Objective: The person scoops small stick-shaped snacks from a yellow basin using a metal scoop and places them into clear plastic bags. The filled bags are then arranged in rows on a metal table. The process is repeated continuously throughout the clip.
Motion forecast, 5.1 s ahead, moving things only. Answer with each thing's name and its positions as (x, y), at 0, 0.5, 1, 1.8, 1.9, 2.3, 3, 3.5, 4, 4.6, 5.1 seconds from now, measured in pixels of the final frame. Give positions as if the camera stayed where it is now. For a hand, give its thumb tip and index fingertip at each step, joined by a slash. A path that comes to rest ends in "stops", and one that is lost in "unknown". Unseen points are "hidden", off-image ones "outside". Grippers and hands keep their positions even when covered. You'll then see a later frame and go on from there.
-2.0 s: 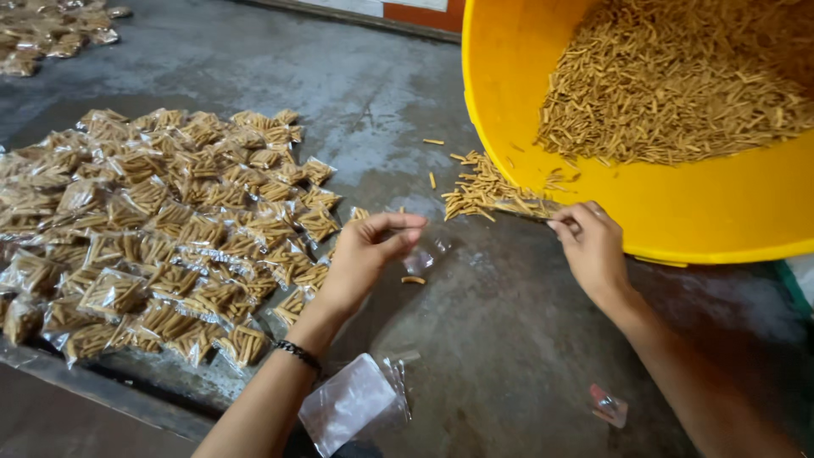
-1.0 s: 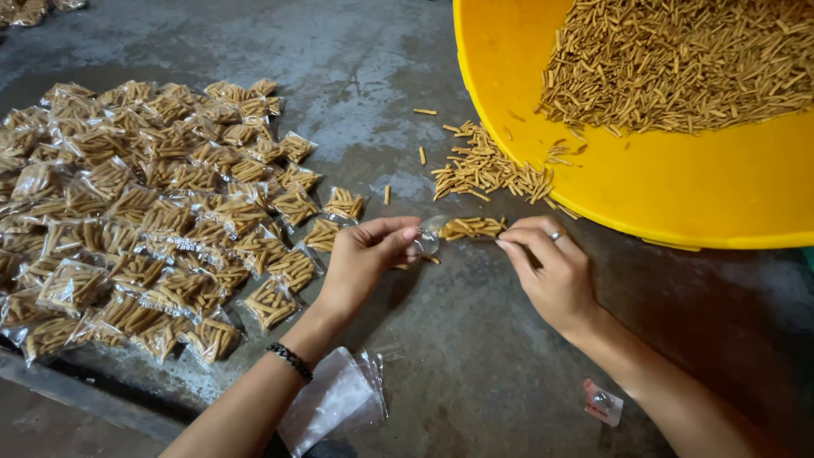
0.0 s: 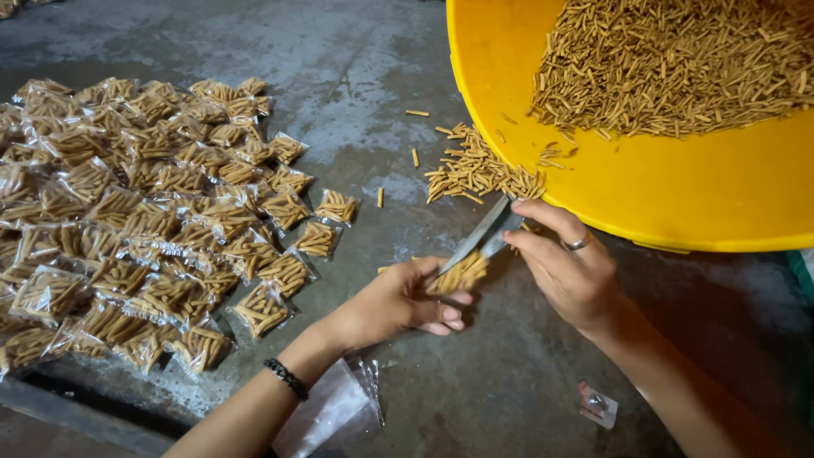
metal scoop: (481, 235) (495, 220) (488, 228) stops
small clear plastic bag: (455, 276) (451, 302) (453, 303) (456, 301) (455, 297) (461, 301) (459, 297) (460, 299) (455, 306) (455, 306) (459, 296)
left hand: (460, 318)/(471, 275) (467, 297)/(464, 305) (461, 325)/(462, 302) (467, 322)/(460, 323) (466, 323)/(461, 312) (472, 321)/(476, 300) (467, 323)/(470, 316) (468, 307)/(476, 302) (467, 321)/(468, 319) (466, 314)/(466, 316) (467, 314)/(470, 306)
right hand: (509, 234)/(502, 238) (538, 216)/(524, 217) (472, 275)/(463, 265) (479, 275)/(471, 266) (486, 275)/(471, 256) (463, 270)/(465, 274) (478, 255)/(467, 266) (487, 250)/(469, 240) (467, 297)/(466, 291) (470, 291)/(467, 290) (507, 241)/(506, 239)

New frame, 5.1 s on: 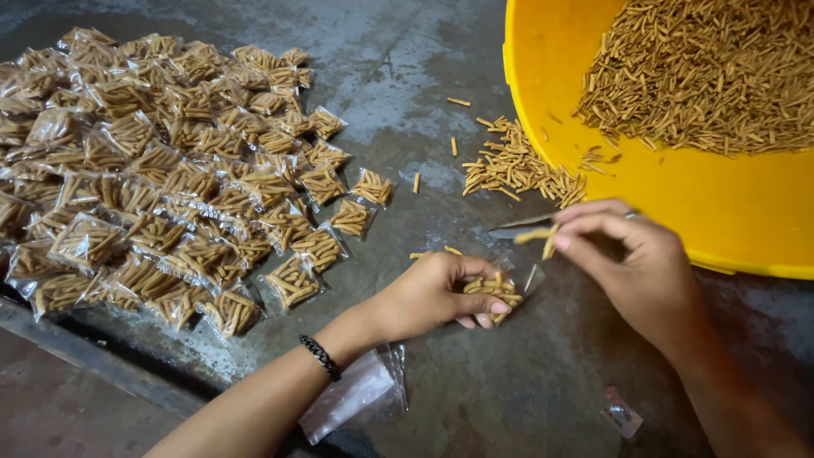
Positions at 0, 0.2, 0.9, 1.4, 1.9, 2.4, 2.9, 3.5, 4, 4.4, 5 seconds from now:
metal scoop: (519, 228) (519, 228) (519, 228) (519, 228) (519, 228) (519, 228) (519, 228) (531, 227) (541, 217) (593, 180) (576, 183)
small clear plastic bag: (497, 293) (500, 291) (502, 297) (502, 252) (502, 287) (356, 164) hidden hidden hidden hidden hidden
small clear plastic bag: hidden hidden hidden hidden hidden (400, 333) (400, 333) (416, 276) (481, 239) (498, 121) (513, 135)
left hand: (505, 312)/(508, 304) (504, 317)/(508, 303) (503, 290)/(499, 280) (493, 260)/(479, 260) (509, 315)/(520, 282) (346, 148)/(345, 164) (408, 345)/(402, 309) (423, 257)/(436, 217) (477, 237)/(458, 231) (485, 125)/(481, 124) (506, 90)/(511, 99)
right hand: (557, 242)/(556, 240) (556, 257)/(540, 224) (515, 275)/(513, 260) (511, 267)/(518, 282) (521, 276)/(538, 301) (517, 271)/(517, 302) (574, 237)/(554, 204) (565, 225)/(573, 214) (565, 225)/(567, 212) (617, 205)/(614, 195) (610, 201)/(604, 192)

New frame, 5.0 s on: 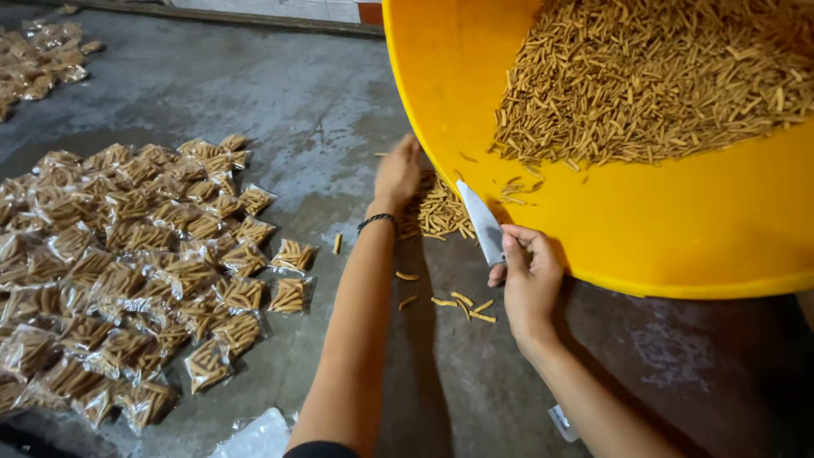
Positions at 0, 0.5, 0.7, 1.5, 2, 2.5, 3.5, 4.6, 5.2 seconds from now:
metal scoop: (482, 223) (479, 227) (479, 228) (479, 229) (480, 232) (433, 301) (416, 278) (410, 311) (428, 275)
small clear plastic bag: (413, 187) (427, 194) (390, 140) (422, 217) (406, 253) (413, 214) (363, 298) (366, 327) (363, 306)
small heap of loose snack sticks: (439, 211) (427, 231) (428, 249) (428, 249) (438, 262) (446, 253) (347, 276) stops
left hand: (417, 142)/(427, 148) (433, 182)/(436, 203) (383, 128)/(391, 134) (427, 208)/(434, 221) (404, 241)/(411, 241) (401, 211)/(417, 213) (355, 299)/(355, 288) (368, 324)/(368, 336) (355, 294)/(359, 312)
right hand: (510, 237)/(506, 228) (508, 239)/(504, 229) (508, 240)/(503, 230) (508, 241)/(504, 232) (507, 242)/(503, 231) (464, 295)/(451, 278) (447, 280)/(449, 279) (433, 310)/(428, 301) (456, 275)/(461, 271)

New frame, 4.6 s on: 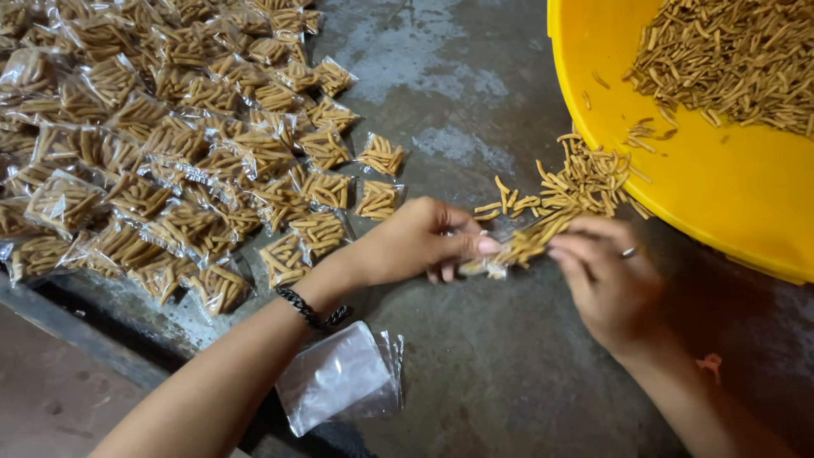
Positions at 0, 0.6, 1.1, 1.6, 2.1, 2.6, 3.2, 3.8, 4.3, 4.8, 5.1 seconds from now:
metal scoop: (528, 243) (557, 206) (537, 232) (551, 242) (577, 178) stops
small clear plastic bag: (491, 252) (493, 226) (498, 253) (498, 280) (511, 265) (513, 269) (519, 278) (527, 293) (521, 289) (511, 298) (505, 287)
left hand: (495, 248)/(482, 262) (483, 210)/(476, 233) (508, 274)/(509, 262) (495, 311)/(511, 290) (518, 285)/(492, 287) (527, 291)/(536, 261) (519, 304)/(518, 289) (521, 303)/(522, 310) (528, 323)/(532, 297) (529, 313)/(541, 307) (525, 317)/(498, 293)
right hand: (558, 247)/(557, 236) (597, 212)/(605, 209) (562, 252)/(563, 251) (587, 259)/(576, 263) (612, 233)/(595, 215) (580, 247)/(553, 221) (542, 265)/(546, 270) (557, 271)/(543, 263) (547, 273)/(544, 260) (536, 290)/(524, 262) (520, 287)/(526, 284)

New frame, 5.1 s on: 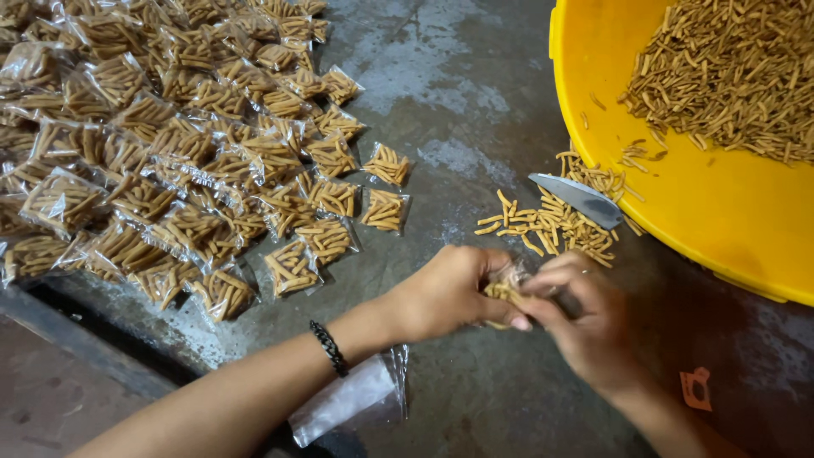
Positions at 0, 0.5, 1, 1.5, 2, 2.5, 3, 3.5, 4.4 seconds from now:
metal scoop: (579, 200) (579, 200) (579, 200) (579, 200) (579, 200) (574, 200) (570, 199) (573, 198) (559, 286)
small clear plastic bag: (509, 298) (549, 358) (522, 314) (534, 248) (534, 282) (357, 180) stops
small clear plastic bag: hidden hidden hidden hidden hidden hidden hidden (356, 370) (562, 192)
small heap of loose snack sticks: (565, 223) (565, 223) (565, 223) (565, 223) (565, 223) (565, 223) (565, 223) (565, 223) (595, 226)
left hand: (527, 327)/(501, 304) (537, 277)/(544, 215) (528, 296)/(527, 281) (509, 256)/(504, 262) (518, 301)/(547, 287) (354, 160)/(322, 139) (358, 351)/(349, 335) (360, 342)/(346, 352) (535, 197)/(531, 206)
right hand: (521, 297)/(527, 295) (565, 315)/(604, 330) (537, 280)/(541, 298) (547, 271)/(560, 285) (553, 268)/(567, 291) (578, 236)/(594, 209) (592, 223)/(592, 200) (588, 221)/(589, 205) (590, 281)/(594, 287)

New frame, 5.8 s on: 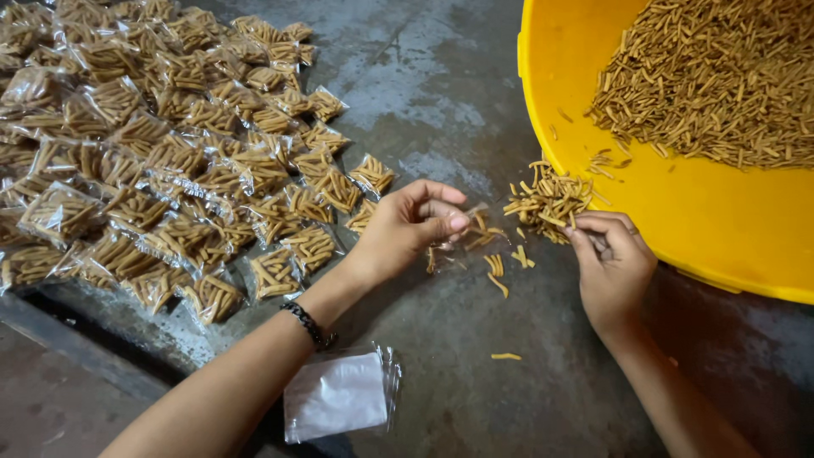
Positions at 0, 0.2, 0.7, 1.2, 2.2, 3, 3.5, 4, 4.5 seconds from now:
metal scoop: (544, 216) (525, 231) (513, 229) (522, 223) (593, 229) (582, 251) stops
small clear plastic bag: (466, 229) (461, 232) (469, 232) (478, 227) (494, 286) (440, 190) (456, 225) (482, 273) (483, 274)
small heap of loose snack sticks: (551, 197) (551, 197) (551, 197) (551, 197) (551, 197) (551, 197) (518, 198) (545, 202) (545, 202)
left hand: (462, 223)/(460, 199) (465, 229)/(464, 200) (460, 221)/(464, 226) (466, 214)/(466, 240) (500, 322)/(505, 298) (460, 213)/(456, 184) (466, 247)/(467, 191) (476, 287)/(478, 277) (484, 290)/(482, 279)
right hand: (570, 225)/(576, 224) (557, 233)/(561, 232) (554, 233)/(558, 232) (570, 228)/(571, 227) (659, 217)/(626, 227) (453, 273)/(444, 224) (498, 237)/(496, 212) (516, 248)/(503, 232) (521, 251)/(510, 240)

